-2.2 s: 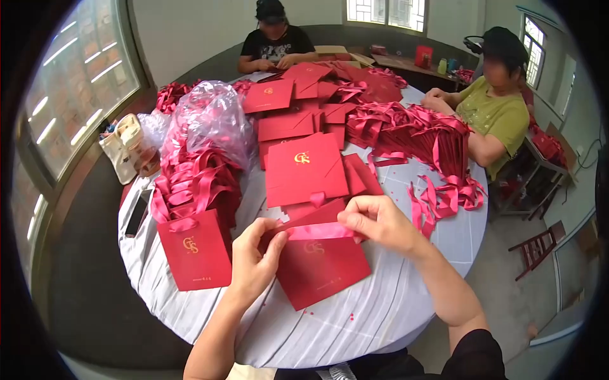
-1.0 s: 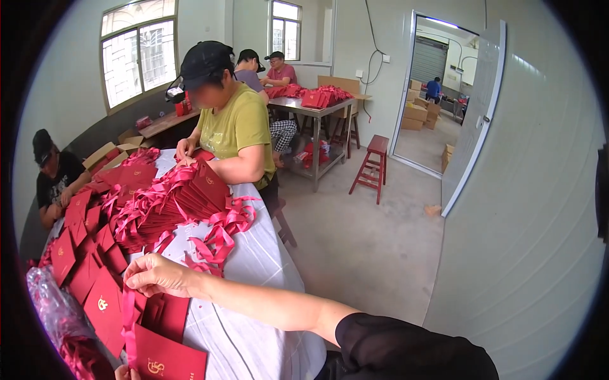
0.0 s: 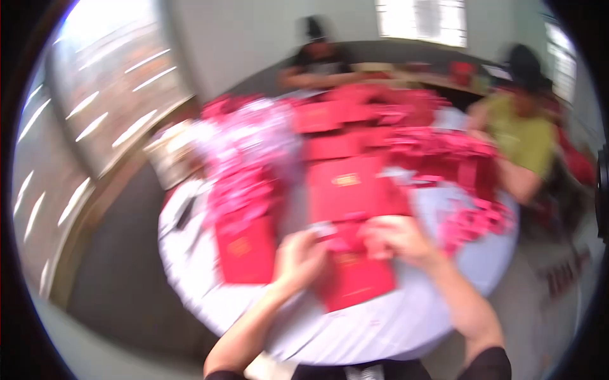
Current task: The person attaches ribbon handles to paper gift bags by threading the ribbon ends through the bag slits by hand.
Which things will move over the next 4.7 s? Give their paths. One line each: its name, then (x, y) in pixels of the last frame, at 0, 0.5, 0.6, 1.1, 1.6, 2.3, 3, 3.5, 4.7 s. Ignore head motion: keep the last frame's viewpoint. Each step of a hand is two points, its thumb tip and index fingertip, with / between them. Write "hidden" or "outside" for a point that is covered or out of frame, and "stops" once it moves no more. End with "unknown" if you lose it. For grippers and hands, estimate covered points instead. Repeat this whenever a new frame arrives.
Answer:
red paper gift bag with gold logo: (352, 273) (350, 267) (348, 268) (351, 275) (341, 267) (348, 264) (340, 266) (353, 267) (350, 273)
pink satin ribbon: (347, 239) (340, 245) (339, 245) (345, 243) (329, 244) (338, 242) (331, 244) (345, 244) (349, 246)
left hand: (325, 244)/(318, 237) (327, 243)/(321, 236) (324, 243)/(319, 236) (315, 245)/(313, 238) (303, 241)/(303, 236) (304, 241)/(304, 234) (297, 240)/(297, 236) (303, 242)/(303, 240) (332, 253)/(337, 241)
right hand: (372, 230)/(361, 233) (375, 226)/(368, 233) (372, 228)/(365, 234) (365, 234)/(354, 240) (346, 231)/(342, 238) (349, 228)/(344, 235) (345, 230)/(341, 238) (348, 233)/(344, 240) (367, 254)/(363, 235)

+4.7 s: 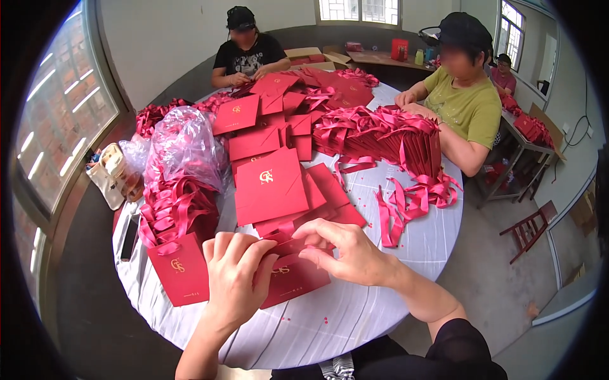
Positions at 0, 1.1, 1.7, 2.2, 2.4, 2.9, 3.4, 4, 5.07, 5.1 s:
red paper gift bag with gold logo: (290, 275) (280, 250) (281, 259) (296, 255) (296, 258) (297, 264) (307, 256) (307, 258) (297, 254) (297, 255)
pink satin ribbon: (285, 247) (276, 248) (281, 252) (321, 241) (310, 251) (319, 252) (308, 247) (302, 205) (302, 230) (303, 231)
left hand: (270, 256)/(271, 244) (253, 224)/(256, 216) (263, 232)/(269, 224) (289, 245)/(293, 233) (285, 241)/(289, 229) (289, 246)/(289, 236) (291, 248)/(293, 241) (292, 246)/(291, 239) (283, 244)/(286, 247) (282, 244)/(285, 245)
right hand: (305, 253)/(297, 234) (305, 231)/(305, 222) (299, 233)/(301, 231) (307, 236)/(310, 233) (304, 232)/(307, 226) (305, 234)/(309, 226) (288, 228)/(298, 216) (306, 203)/(303, 206) (302, 219)/(304, 217) (303, 220)/(304, 216)

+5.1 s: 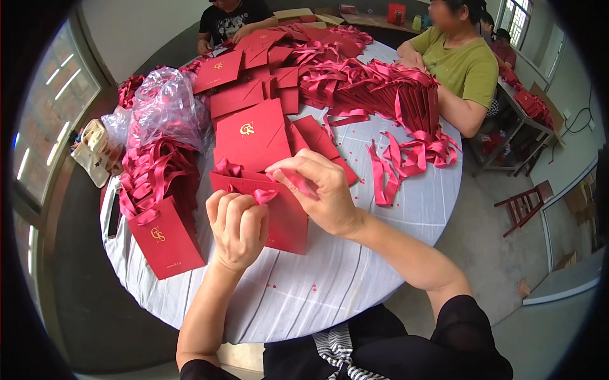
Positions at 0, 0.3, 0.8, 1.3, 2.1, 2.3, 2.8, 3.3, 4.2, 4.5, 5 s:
red paper gift bag with gold logo: (276, 216) (277, 215) (275, 214) (282, 214) (291, 221) (290, 221) (290, 220) (288, 220) (293, 222) (286, 218) (283, 205)
pink satin ribbon: (281, 187) (292, 190) (293, 195) (306, 180) (294, 177) (295, 176) (277, 167) (300, 161) (301, 159) (302, 150) (284, 189)
left hand: (260, 204)/(262, 205) (263, 199)/(264, 186) (267, 191)/(256, 191) (276, 202)/(271, 197) (293, 214)/(293, 199) (292, 214)/(298, 197) (290, 216)/(300, 194) (285, 223)/(298, 200) (279, 229)/(299, 195) (278, 222)/(291, 190) (216, 171)/(213, 172)
right hand: (281, 174)/(281, 171) (290, 177)/(279, 169) (290, 176)/(283, 167) (293, 163)/(287, 164) (278, 148)/(278, 177) (305, 133)/(299, 173) (280, 167)/(268, 170) (298, 128)/(285, 133) (300, 121)/(285, 127) (288, 172)/(276, 177) (304, 147)/(293, 161)

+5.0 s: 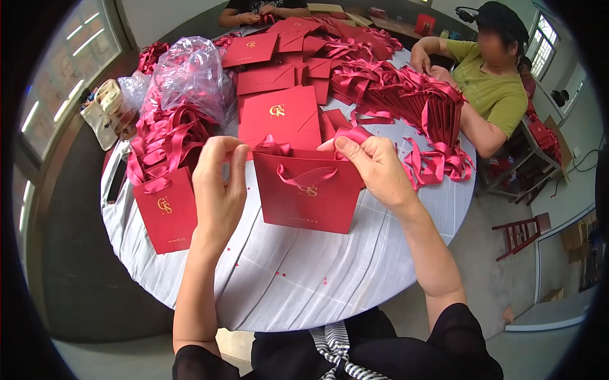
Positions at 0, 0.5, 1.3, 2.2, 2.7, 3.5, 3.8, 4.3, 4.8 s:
red paper gift bag with gold logo: (307, 192) (310, 194) (315, 220) (323, 226) (316, 230) (178, 226) (183, 232) (176, 218) (178, 226)
pink satin ribbon: (309, 176) (313, 176) (316, 196) (310, 196) (307, 200) (154, 199) (160, 197) stops
left hand: (243, 146)/(238, 148) (266, 154)/(278, 131) (270, 172)/(271, 174) (259, 182)/(288, 198) (251, 165)/(269, 167) (103, 184)/(108, 176) (173, 227)/(139, 196) (154, 214)/(134, 193) (203, 206)/(193, 181)
right hand: (339, 137)/(324, 149) (339, 140)/(327, 152) (334, 150)/(333, 151) (325, 159)/(320, 160) (324, 166)/(323, 166) (171, 180)/(191, 151) (205, 224)/(221, 200) (215, 213)/(228, 191) (308, 146)/(327, 128)

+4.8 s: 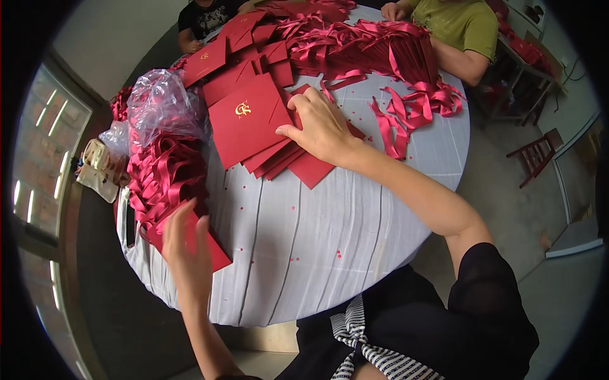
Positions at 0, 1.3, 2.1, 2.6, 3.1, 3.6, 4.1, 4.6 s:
red paper gift bag with gold logo: (250, 120) (278, 175) (276, 178) (283, 171) (268, 162) (286, 170) (288, 170) (282, 153)
pink satin ribbon: (391, 131) (391, 131) (391, 131) (386, 142) (367, 139) (281, 159) (279, 164) (281, 180)
left hand: (202, 221)/(186, 202) (243, 195)/(229, 154) (232, 182)/(230, 172) (240, 180)/(238, 165) (227, 178)/(221, 159) (234, 170)/(240, 157) (243, 172)/(247, 158) (249, 181)/(245, 162)
right hand: (282, 131)/(294, 107) (305, 166)/(278, 146) (296, 163)/(287, 146) (361, 108)/(375, 106) (334, 95)/(337, 88) (260, 163)/(268, 158) (265, 165)/(276, 162) (268, 178)/(277, 173)

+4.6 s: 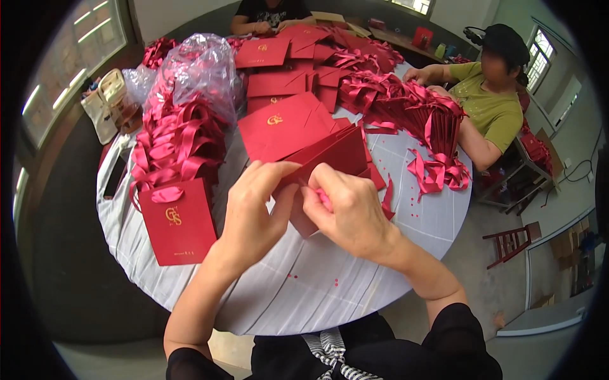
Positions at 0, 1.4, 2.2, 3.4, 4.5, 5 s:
red paper gift bag with gold logo: (325, 173) (313, 184) (334, 184) (310, 187) (316, 191) (316, 188)
pink satin ribbon: (325, 198) (340, 237) (347, 225) (328, 175) (336, 187) (330, 190)
left hand: (289, 187)/(296, 167) (293, 189)/(301, 163) (313, 203)/(312, 195) (273, 177)/(285, 158) (309, 156)/(308, 149) (315, 156)/(319, 152)
right hand: (310, 190)/(322, 189) (312, 188)/(322, 174) (308, 145)/(310, 151) (368, 171)/(368, 174) (348, 152)/(340, 169) (341, 166)/(338, 183)

